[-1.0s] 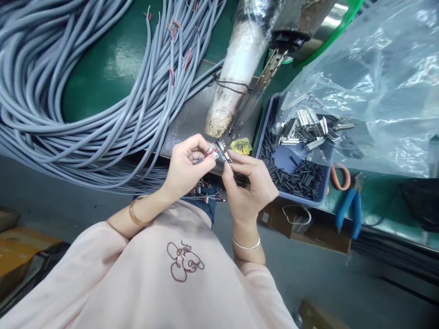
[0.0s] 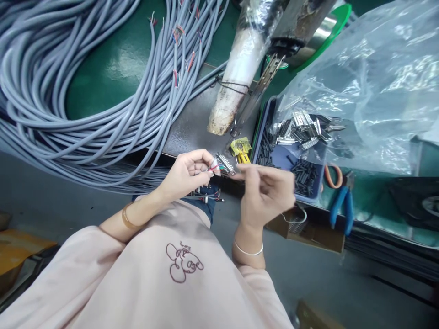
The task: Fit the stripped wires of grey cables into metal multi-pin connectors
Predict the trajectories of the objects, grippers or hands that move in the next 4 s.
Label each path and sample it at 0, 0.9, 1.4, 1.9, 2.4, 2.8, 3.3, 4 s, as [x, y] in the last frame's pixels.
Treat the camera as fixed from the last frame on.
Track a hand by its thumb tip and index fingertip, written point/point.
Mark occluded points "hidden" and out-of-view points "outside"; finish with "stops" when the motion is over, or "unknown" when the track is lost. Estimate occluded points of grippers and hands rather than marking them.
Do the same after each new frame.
metal multi-pin connector: [226, 164] [215, 163] [221, 158] [222, 156] [221, 158] [223, 160] [222, 162] [218, 167]
left hand: [215, 178]/[213, 171] [214, 181]/[204, 175] [219, 171]/[211, 169] [216, 168]/[214, 167] [219, 170]/[212, 168] [215, 174]/[210, 171] [220, 169]/[212, 170] [213, 178]/[198, 176]
right hand: [250, 168]/[247, 171] [218, 179]/[217, 184] [225, 171]/[225, 175] [228, 167]/[228, 172] [228, 167]/[228, 172] [231, 170]/[231, 174] [229, 171]/[229, 176] [224, 178]/[224, 183]

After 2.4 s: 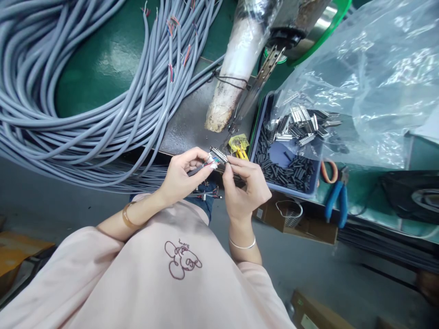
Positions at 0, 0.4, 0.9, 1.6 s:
metal multi-pin connector: [219, 155] [221, 158] [220, 159] [216, 165]
left hand: [217, 168]/[210, 166] [213, 172]/[208, 169] [218, 167]/[210, 168] [212, 177]/[196, 174]
right hand: [226, 165]/[226, 170] [229, 167]/[230, 172] [227, 169]/[227, 174] [222, 176]/[222, 180]

